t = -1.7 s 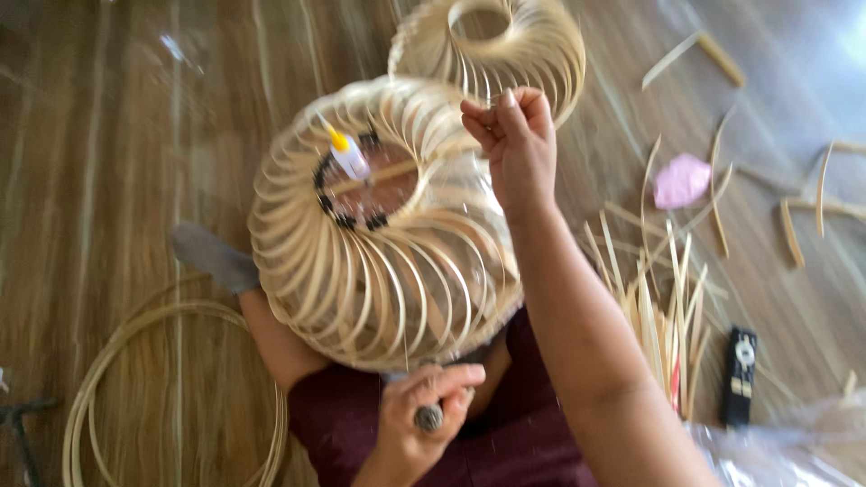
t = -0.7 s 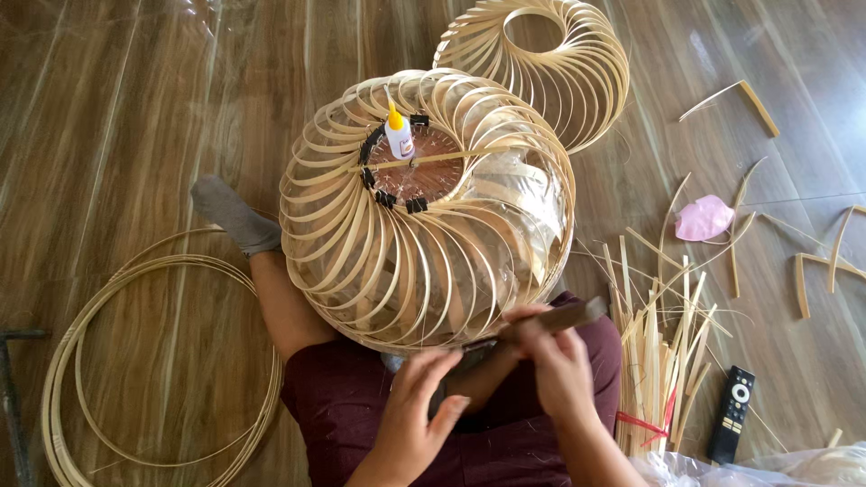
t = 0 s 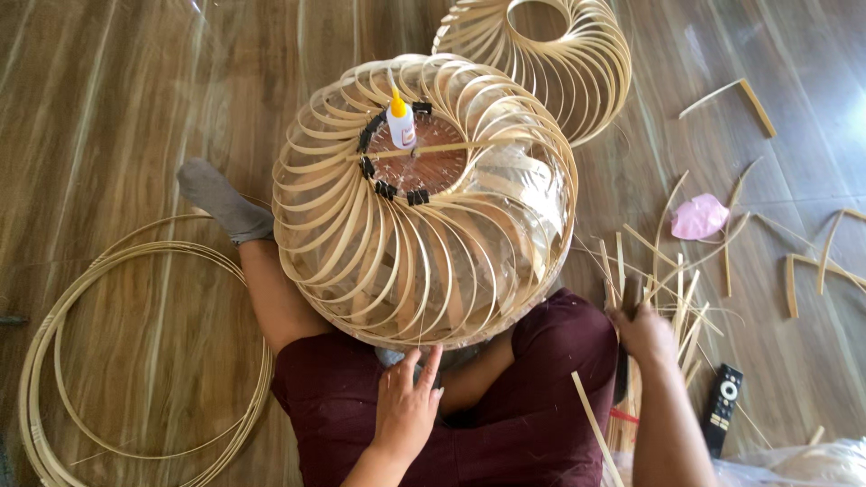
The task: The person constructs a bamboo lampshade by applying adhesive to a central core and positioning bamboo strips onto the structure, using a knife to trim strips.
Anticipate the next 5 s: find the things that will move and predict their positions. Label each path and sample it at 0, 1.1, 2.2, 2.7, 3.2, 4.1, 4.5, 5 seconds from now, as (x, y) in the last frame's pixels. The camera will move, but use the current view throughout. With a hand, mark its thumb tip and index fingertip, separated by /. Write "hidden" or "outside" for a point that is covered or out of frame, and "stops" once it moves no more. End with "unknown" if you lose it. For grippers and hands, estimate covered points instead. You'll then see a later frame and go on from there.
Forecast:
bamboo lampshade on mold: (424, 203) (419, 206) (428, 194) (407, 215) stops
knife with wooden handle: (628, 331) (576, 286) stops
left hand: (439, 393)/(437, 345) (360, 365)/(370, 335) (304, 358)/(285, 318) (299, 361)/(265, 334) (285, 370)/(250, 348) (287, 376)/(261, 357) stops
right hand: (614, 310)/(635, 310) (515, 314)/(500, 306) (604, 339)/(607, 344) (603, 336)/(610, 340) (628, 344)/(624, 345) (606, 348)/(608, 335) (606, 342)/(615, 342) (688, 277)/(695, 285)

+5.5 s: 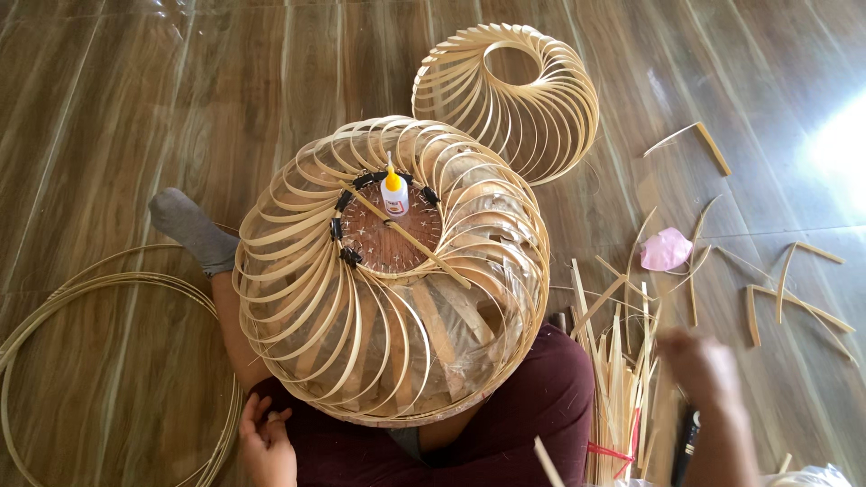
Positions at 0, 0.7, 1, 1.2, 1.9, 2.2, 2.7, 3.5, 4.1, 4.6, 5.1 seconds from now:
bamboo lampshade on mold: (392, 271) (392, 271) (392, 271) (392, 271) (392, 271) (388, 242) (377, 237) (366, 232) (385, 233) (387, 233) (375, 244)
flat bamboo strip: (666, 406) (547, 384) (472, 371) (533, 417) (517, 394) (518, 333) (495, 310) (479, 309) (495, 311) (502, 315) (487, 317)
pale bamboo strip: (548, 461) (548, 461) (548, 461) (548, 461) (548, 461) (548, 461) (548, 461) (548, 461) (556, 453) (561, 448) (629, 404)
left hand: (272, 416)/(253, 398) (289, 399)/(280, 373) (439, 391)/(436, 359) (447, 375)/(448, 366) (431, 389)/(419, 385) (413, 342)/(391, 297) (424, 340)/(401, 283) (418, 335)/(403, 284) (423, 339)/(413, 286) stops
right hand: (663, 338)/(662, 337) (553, 328)/(544, 313) (480, 384)/(476, 358) (472, 409)/(475, 373) (501, 394)/(494, 378) (497, 331)/(486, 309) (473, 303)/(454, 282) (464, 308)/(445, 287) (465, 306)/(450, 283) (553, 472)/(574, 450) (550, 341)/(540, 320)

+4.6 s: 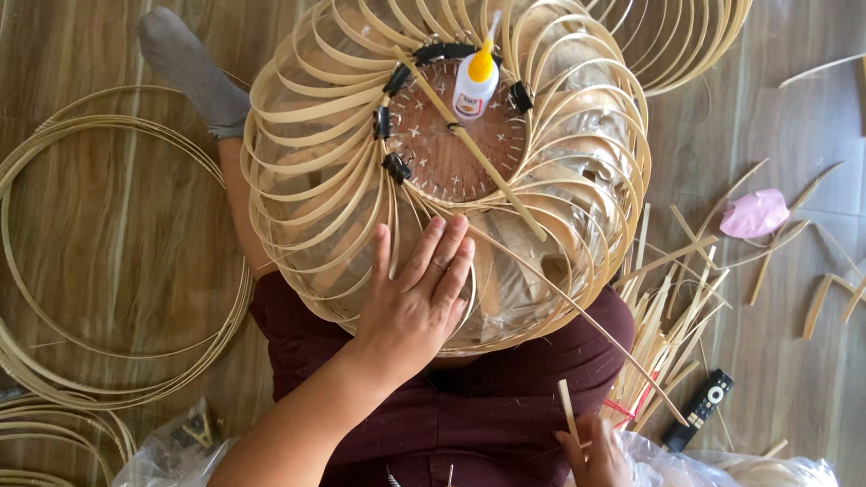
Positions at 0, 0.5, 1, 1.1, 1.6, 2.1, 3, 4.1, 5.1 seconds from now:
bamboo lampshade on mold: (445, 165) (423, 180) (460, 166) (480, 166) (498, 163) (510, 157) (472, 165) (398, 195) (388, 195)
flat bamboo strip: (571, 303) (550, 301) (567, 297) (558, 290) (565, 303) (567, 300) (579, 310) (509, 267) (480, 251)
flat bamboo strip: hidden hidden hidden hidden (663, 269) (662, 265) (671, 325) (557, 293) (575, 288)
pale bamboo strip: (570, 413) (721, 467) hidden hidden hidden hidden hidden hidden hidden
right hand: (556, 431)/(581, 416) (620, 346)/(618, 321) (717, 339)/(715, 327) (672, 350)/(672, 343) (649, 288)/(652, 290) (651, 297)/(645, 293) (676, 314)/(683, 318) (517, 266)/(509, 240) (492, 236)/(485, 225)

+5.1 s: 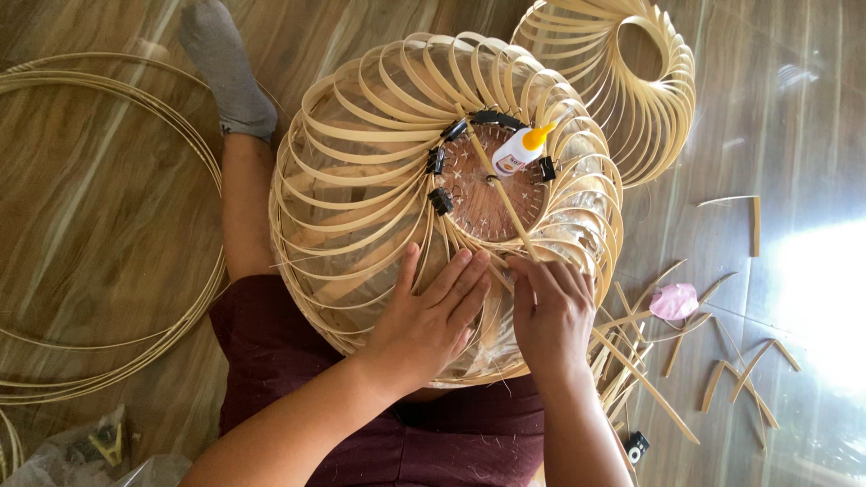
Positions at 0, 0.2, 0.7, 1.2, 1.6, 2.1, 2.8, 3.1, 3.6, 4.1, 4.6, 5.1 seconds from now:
bamboo lampshade on mold: (447, 211) (448, 208) (474, 211) (471, 226) (457, 230) (450, 232) (461, 212) (467, 201) (483, 197) (486, 190) (489, 190) (494, 192)
white glue bottle with yellow cap: (518, 150) (518, 150) (518, 150) (493, 291) (474, 394) (367, 417) (541, 170) (543, 160) stops
flat bamboo strip: (503, 281) (607, 406) (549, 327) (533, 304) (548, 328) (548, 329) (532, 299) (532, 297) (588, 367) (585, 356) (578, 356) (509, 274)
flat bamboo strip: (589, 329) (596, 328) (617, 341) (616, 328) (571, 294) (571, 299) (609, 327) (611, 321) (596, 311) stops
left hand: (469, 333)/(486, 275) (461, 328)/(486, 275) (478, 322)/(493, 275) (476, 324)/(493, 267) (474, 307)/(489, 258) (473, 304)/(486, 254) (475, 325)/(488, 266) (477, 322)/(492, 264) (485, 319)/(496, 265) stops
right hand: (520, 270)/(516, 259) (518, 267)/(519, 261) (531, 202)/(582, 144) (536, 172)/(572, 160) (466, 409)/(474, 373) (370, 441)/(369, 391) (526, 182)/(563, 158) (527, 183)/(560, 162) (517, 284)/(523, 261) (527, 279)/(522, 253) (523, 279)/(520, 252) (525, 276)/(533, 258)

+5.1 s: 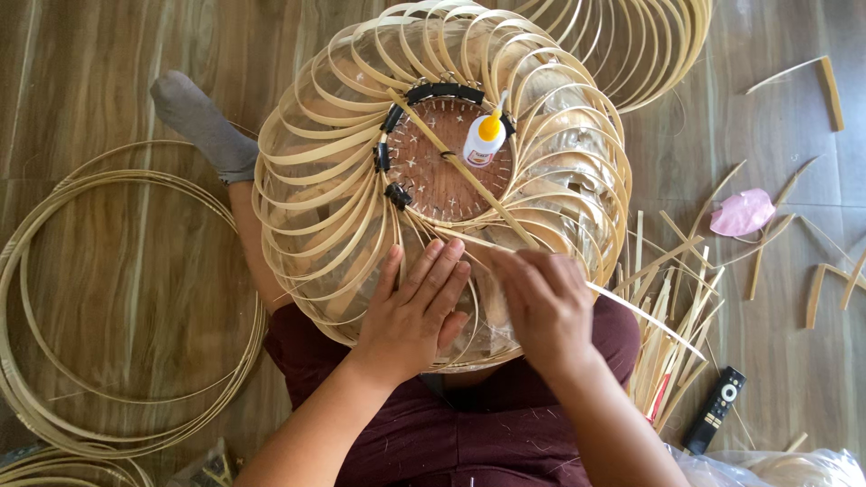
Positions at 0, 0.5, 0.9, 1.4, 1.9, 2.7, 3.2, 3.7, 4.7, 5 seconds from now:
bamboo lampshade on mold: (441, 187) (434, 187) (427, 186) (419, 190) (416, 187) (422, 199) (419, 199) (414, 197) (425, 191) (437, 192)
flat bamboo strip: (482, 265) (493, 270) (506, 280) (641, 368) (628, 387) (656, 410) (645, 411) (626, 407) (608, 353) (567, 324)
flat bamboo strip: (582, 281) (604, 253) (595, 292) (565, 277) (557, 276) (540, 284) (589, 300) (560, 293) (571, 289) (569, 287)
right hand: (494, 265)/(495, 246) (503, 246)/(506, 232) (523, 265)/(526, 261) (516, 269)/(494, 246) (513, 264)/(487, 242) (495, 282)/(493, 236) (508, 257)/(493, 241) (494, 253)/(476, 238) (494, 256)/(477, 238) (714, 273)/(714, 255)

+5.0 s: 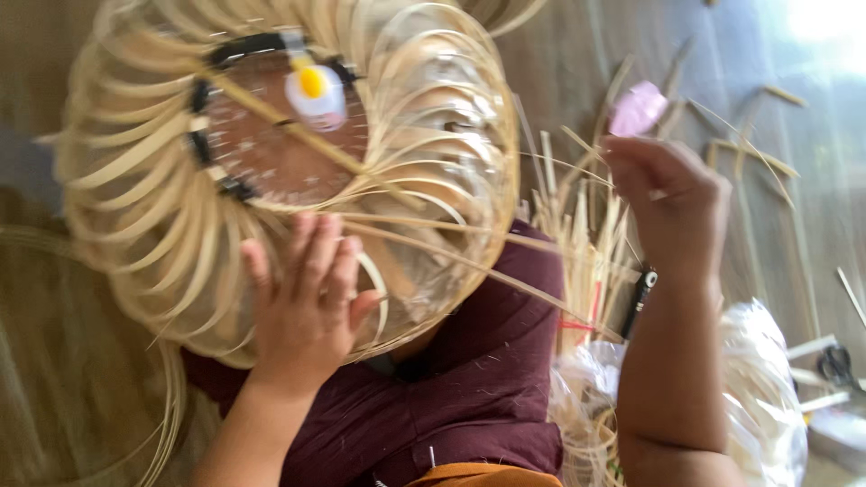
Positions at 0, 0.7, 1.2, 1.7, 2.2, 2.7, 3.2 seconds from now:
bamboo lampshade on mold: (288, 162) (307, 162) (292, 165) (290, 162) (289, 159) (303, 155) (339, 149)
flat bamboo strip: (467, 229) (501, 234) (484, 235) (482, 233) (471, 240) (477, 231) (487, 233)
right hand: (605, 173)/(602, 153) (382, 239)/(349, 208) (380, 231)/(339, 209) (376, 231)/(334, 210) (373, 228)/(338, 211) (543, 189)/(530, 161) (559, 224)/(569, 220)

